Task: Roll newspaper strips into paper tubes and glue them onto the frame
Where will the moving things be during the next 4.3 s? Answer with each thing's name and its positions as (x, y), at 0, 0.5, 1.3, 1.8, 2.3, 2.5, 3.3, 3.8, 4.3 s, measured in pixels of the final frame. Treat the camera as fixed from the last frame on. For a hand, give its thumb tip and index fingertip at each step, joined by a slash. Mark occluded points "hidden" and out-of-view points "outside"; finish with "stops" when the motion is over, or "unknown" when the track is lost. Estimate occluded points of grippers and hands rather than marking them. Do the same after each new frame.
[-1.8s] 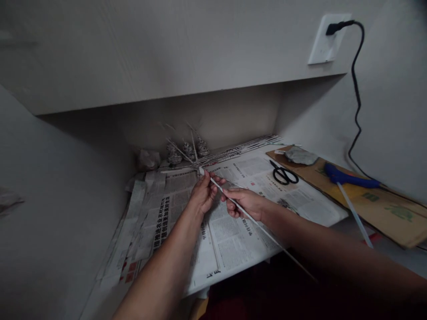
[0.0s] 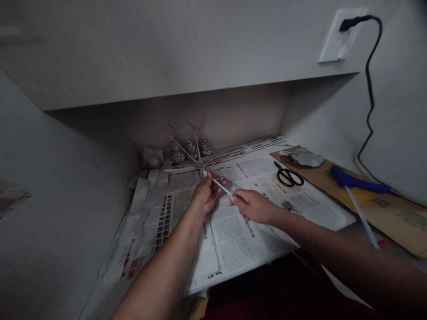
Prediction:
rolled newspaper tube: (250, 210) (226, 189) (261, 225) (262, 226) (265, 226) (263, 226) (263, 225) (264, 228) (273, 238)
left hand: (211, 173)/(216, 176) (215, 173)/(220, 178) (217, 173)/(222, 178) (221, 174)/(226, 180) (221, 175)/(227, 179) (221, 176)/(227, 179) (231, 185)/(229, 183) (230, 184)/(227, 184) (230, 185)/(226, 185)
right hand: (230, 197)/(234, 206) (224, 192)/(224, 192) (226, 187)/(229, 199) (227, 187)/(229, 200) (225, 186)/(227, 196) (226, 185)/(227, 199) (224, 180)/(228, 179) (240, 179)/(240, 182) (369, 190)/(358, 178)

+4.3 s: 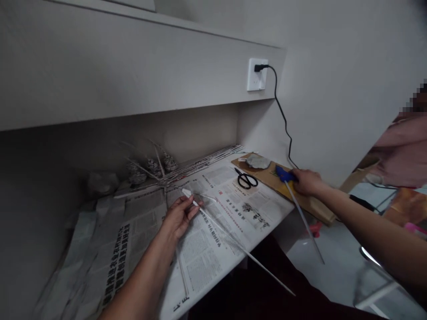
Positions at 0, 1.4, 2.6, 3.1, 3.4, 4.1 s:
blue hot glue gun: (288, 176) hidden (219, 204) (221, 205) (221, 204) (226, 201)
left hand: (194, 199)/(189, 199) (204, 202)/(198, 198) stops

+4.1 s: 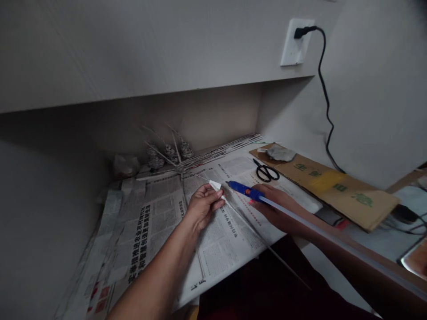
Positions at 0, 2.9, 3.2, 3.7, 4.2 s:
rolled newspaper tube: (257, 234) (268, 237) (260, 225) (252, 219) (232, 203)
blue hot glue gun: (248, 192) hidden (329, 174) stops
right hand: (252, 200)/(250, 195) (305, 172)/(302, 172) (228, 207)/(233, 210) stops

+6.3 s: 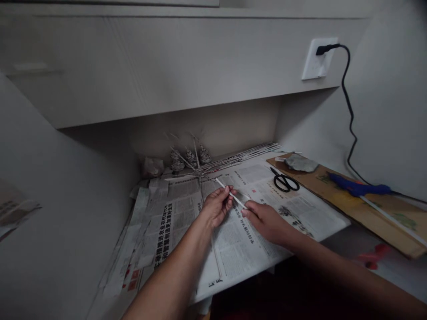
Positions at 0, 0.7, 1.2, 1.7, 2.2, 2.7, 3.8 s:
rolled newspaper tube: (256, 219) (267, 234) (262, 220) (252, 211) (249, 210) (267, 231) (265, 229)
left hand: (230, 188)/(232, 188) (236, 191)/(238, 192) (234, 189)/(237, 190) (237, 192)/(238, 194) (236, 191)/(237, 193) stops
right hand: (243, 211)/(249, 218) (246, 205)/(246, 219) (248, 208)/(249, 220) (246, 208)/(250, 217) (246, 208)/(250, 220) (245, 203)/(246, 217) (243, 202)/(246, 215)

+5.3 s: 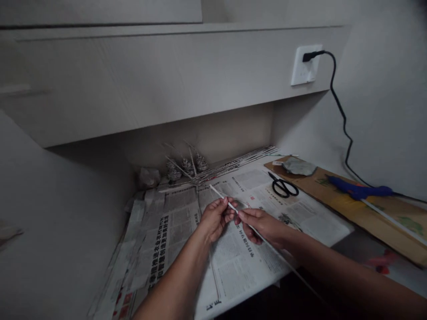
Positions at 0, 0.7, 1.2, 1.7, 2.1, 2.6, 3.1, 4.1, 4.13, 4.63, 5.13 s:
rolled newspaper tube: (263, 239) (263, 240) (248, 220) (247, 222) (247, 221) (264, 244) (255, 230) (271, 246) (270, 245) (270, 249) (301, 260)
left hand: (229, 199)/(232, 200) (230, 199)/(232, 200) (229, 198)/(233, 199) (226, 196)/(228, 197) (228, 198)/(230, 199) (229, 200)/(229, 199) (226, 197)/(227, 196) (226, 197)/(228, 198) (226, 197)/(228, 198) (224, 197)/(227, 197) (199, 190)/(202, 190)
right hand: (239, 212)/(239, 224) (238, 210)/(240, 223) (235, 213)/(241, 222) (234, 213)/(238, 223) (234, 214)/(237, 221) (237, 212)/(239, 225) (234, 213)/(239, 225) (236, 209)/(239, 222) (236, 210)/(238, 222) (238, 210)/(241, 223) (296, 258)/(307, 277)

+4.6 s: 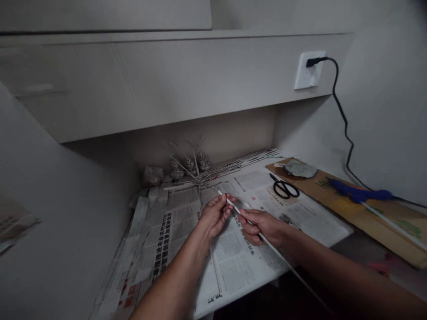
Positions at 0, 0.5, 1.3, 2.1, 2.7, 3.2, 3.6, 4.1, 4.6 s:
rolled newspaper tube: (271, 246) (301, 257) (231, 170) hidden hidden hidden hidden hidden hidden
flat newspaper strip: hidden hidden hidden hidden hidden (141, 188) (239, 212) (249, 216) (253, 215)
left hand: (227, 195)/(230, 195) (203, 188)/(205, 188) unknown
right hand: (241, 208)/(243, 221) (296, 255)/(306, 273) (255, 162)/(254, 166) (235, 184)/(235, 190) (236, 184)/(236, 190) (237, 184)/(236, 190) (239, 186)/(236, 194) (243, 198)/(238, 199) (237, 196)/(239, 197)

